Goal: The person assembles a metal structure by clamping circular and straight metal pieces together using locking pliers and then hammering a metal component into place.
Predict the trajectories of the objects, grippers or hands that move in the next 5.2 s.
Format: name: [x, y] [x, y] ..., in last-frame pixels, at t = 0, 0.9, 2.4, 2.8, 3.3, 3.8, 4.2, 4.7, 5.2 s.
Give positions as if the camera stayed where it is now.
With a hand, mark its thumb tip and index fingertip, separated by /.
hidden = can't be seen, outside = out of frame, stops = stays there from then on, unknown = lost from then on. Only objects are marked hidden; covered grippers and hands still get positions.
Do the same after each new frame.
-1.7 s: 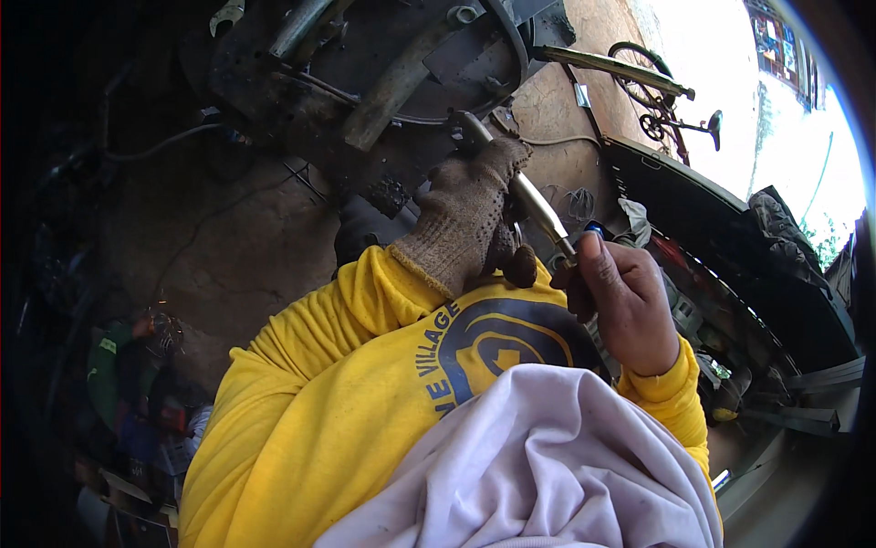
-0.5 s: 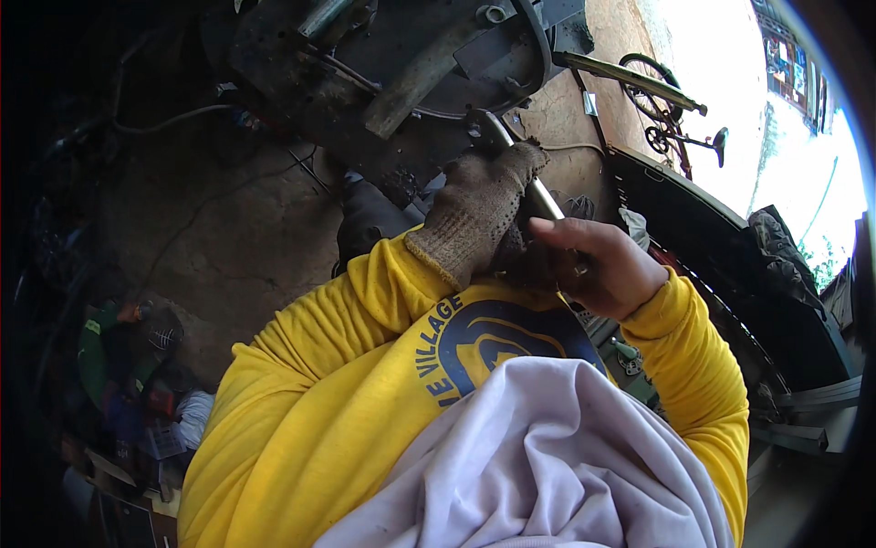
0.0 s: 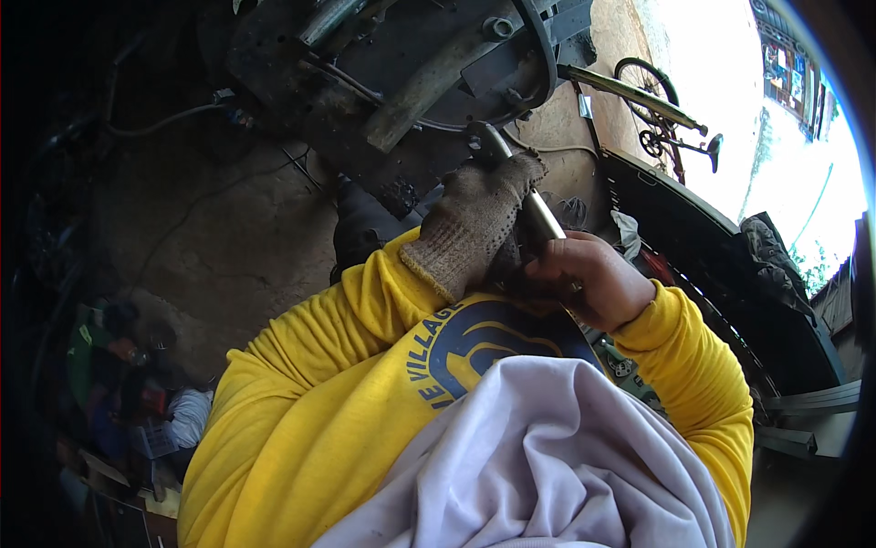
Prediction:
silver locking pliers with red lever: [528, 196] [527, 206] [541, 187] [542, 186] [538, 192] [543, 195] [539, 189] [541, 187] [536, 151]
left hand: [524, 234]/[527, 169] [531, 241]/[532, 174] [549, 237]/[532, 164] [554, 234]/[534, 164] [550, 226]/[535, 171] [556, 186]/[533, 161] [528, 229]/[517, 137] [528, 197]/[507, 147] [528, 209]/[518, 155]
right hand: [540, 299]/[528, 279] [531, 301]/[524, 290] [572, 251]/[541, 245] [566, 274]/[542, 259] [550, 280]/[531, 259] [618, 247]/[565, 225] [598, 255]/[560, 238] [580, 242]/[549, 248] [525, 261]/[503, 237]

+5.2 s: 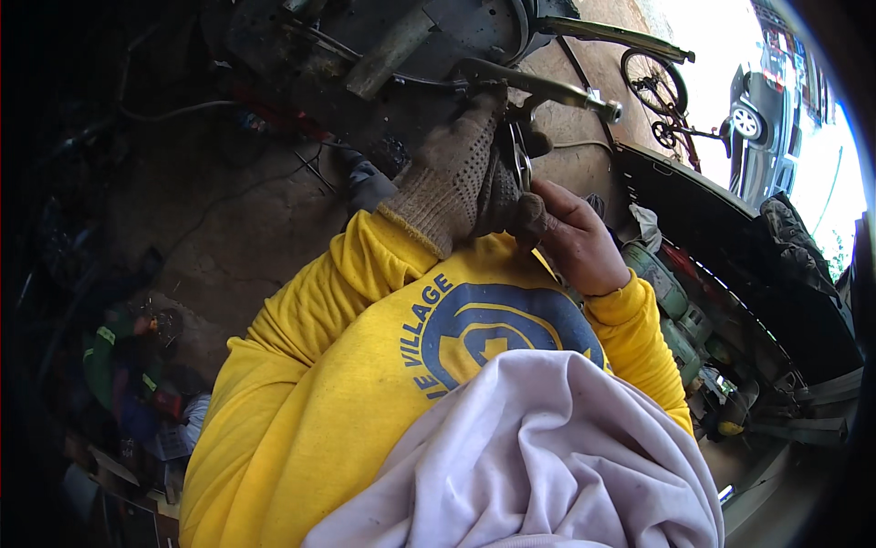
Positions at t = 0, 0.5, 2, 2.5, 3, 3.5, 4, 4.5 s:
silver locking pliers with red lever: [523, 99] [520, 132] [521, 131] [512, 131] [518, 138] [507, 136] stops
left hand: [520, 155]/[506, 108] [528, 115]/[506, 124] [533, 126]/[529, 145] [528, 169]/[522, 130] [509, 105]/[514, 140] [432, 154]/[428, 116] [391, 125]/[367, 117] [384, 141]/[372, 112]
right hand: [523, 212]/[499, 191] [524, 202]/[511, 186] [550, 208]/[532, 214] [541, 222]/[526, 219] [584, 154]/[524, 176] [566, 191]/[541, 184] [530, 223]/[526, 221] [517, 245]/[512, 251]

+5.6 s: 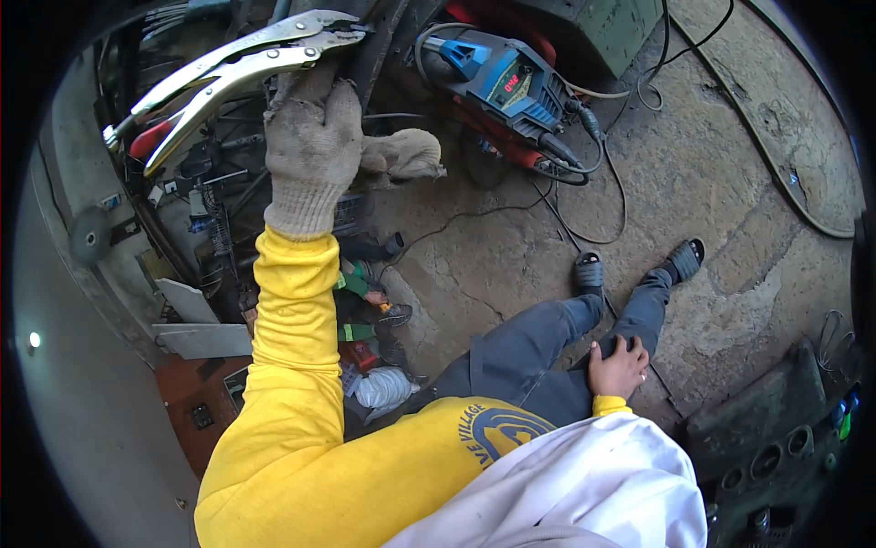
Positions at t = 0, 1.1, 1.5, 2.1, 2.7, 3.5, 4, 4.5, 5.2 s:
flat metal bar: [298, 13] [298, 13] [298, 13] [298, 13] [298, 13] outside outside outside outside
left hand: [345, 88]/[339, 65] [360, 129]/[348, 104] [369, 127]/[361, 101] [376, 113]/[371, 97] [381, 77]/[364, 75] [351, 120]/[323, 97] [361, 112]/[337, 96] [330, 102]/[304, 90] [322, 93]/[316, 98]
right hand: [598, 348]/[620, 339] [598, 334]/[622, 321] [649, 347]/[661, 344] [760, 312]/[758, 315] [808, 106]/[806, 115] outside outside outside outside

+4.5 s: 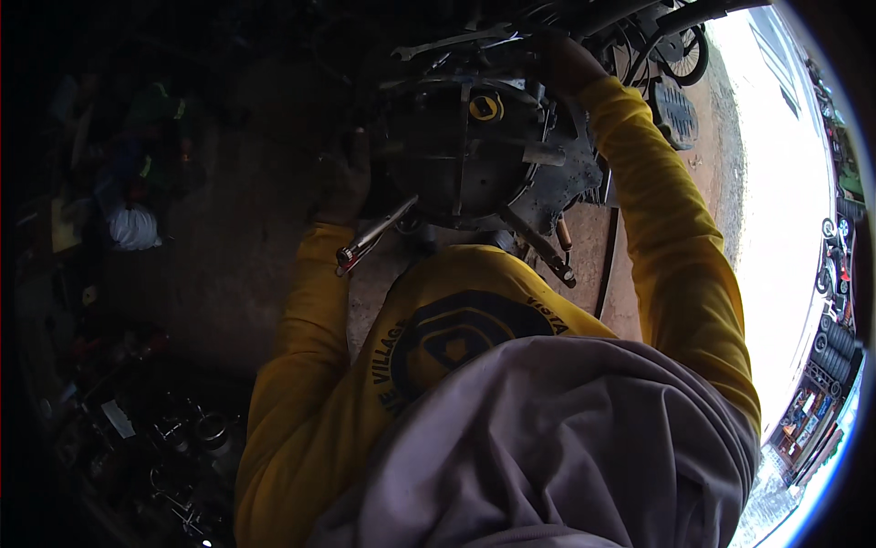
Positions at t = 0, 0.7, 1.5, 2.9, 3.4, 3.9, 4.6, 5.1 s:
metal-handled hammer: hidden hidden [640, 188] [610, 189] [588, 192] [652, 126] [309, 160] [339, 184]
left hand: [355, 147]/[356, 128] [360, 142]/[353, 133] [361, 147]/[370, 125] [369, 148]/[367, 127] [365, 146]/[372, 124] [324, 110]/[317, 96] [315, 230]/[317, 210] [338, 248]/[340, 234]
right hand: [513, 68]/[511, 44] [560, 24]/[561, 14] [617, 218]/[616, 201] [590, 213]/[575, 217] [587, 219]/[575, 223] [635, 155]/[604, 144] [568, 119]/[568, 99] [547, 161]/[554, 140]

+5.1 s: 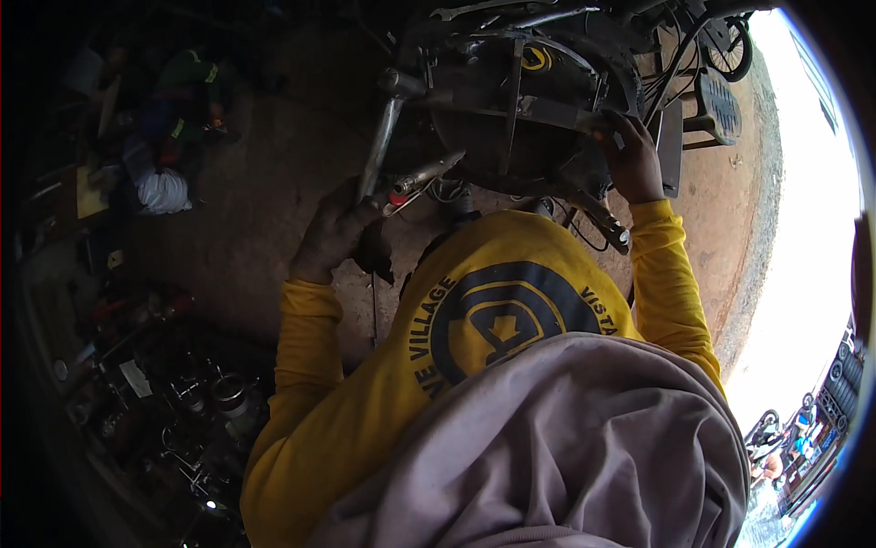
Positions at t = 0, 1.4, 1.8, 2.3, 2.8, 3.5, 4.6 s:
metal-handled hammer: [383, 134] [388, 119] [362, 112] [328, 63] [751, 77] [680, 151] hidden
left hand: [378, 199]/[381, 186] [361, 199]/[368, 171] [353, 169]/[354, 175] [332, 136]/[338, 122] [448, 53]/[451, 19] [430, 106]/[426, 94] [418, 110]/[406, 84]
right hand: [600, 132]/[607, 111] [601, 130]/[610, 115] [602, 132]/[611, 116] [630, 102]/[644, 87] [761, 89]/[731, 50] [666, 170]/[649, 161] [550, 11]/[548, 0]

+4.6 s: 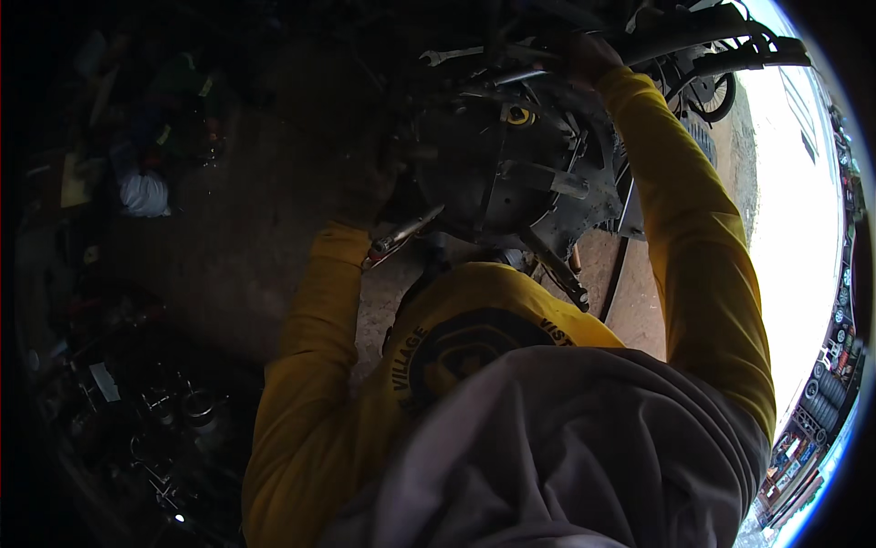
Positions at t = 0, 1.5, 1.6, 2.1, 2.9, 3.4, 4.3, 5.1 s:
flat metal bar: [495, 169] [478, 163] [490, 166] [500, 166] stops
left hand: [401, 156]/[392, 130] [405, 150]/[402, 137] [407, 144]/[408, 137] [325, 160]/[328, 151] [387, 331]/[383, 318] [267, 240]/[278, 228] [314, 146]/[308, 130] [369, 215]/[350, 201]
right hand: [539, 63]/[539, 50] [552, 373]/[550, 378] [548, 372]/[545, 376] [577, 310]/[576, 309] [595, 276]/[590, 276] [646, 261]/[641, 258] [617, 50]/[629, 23] [498, 138]/[465, 123]

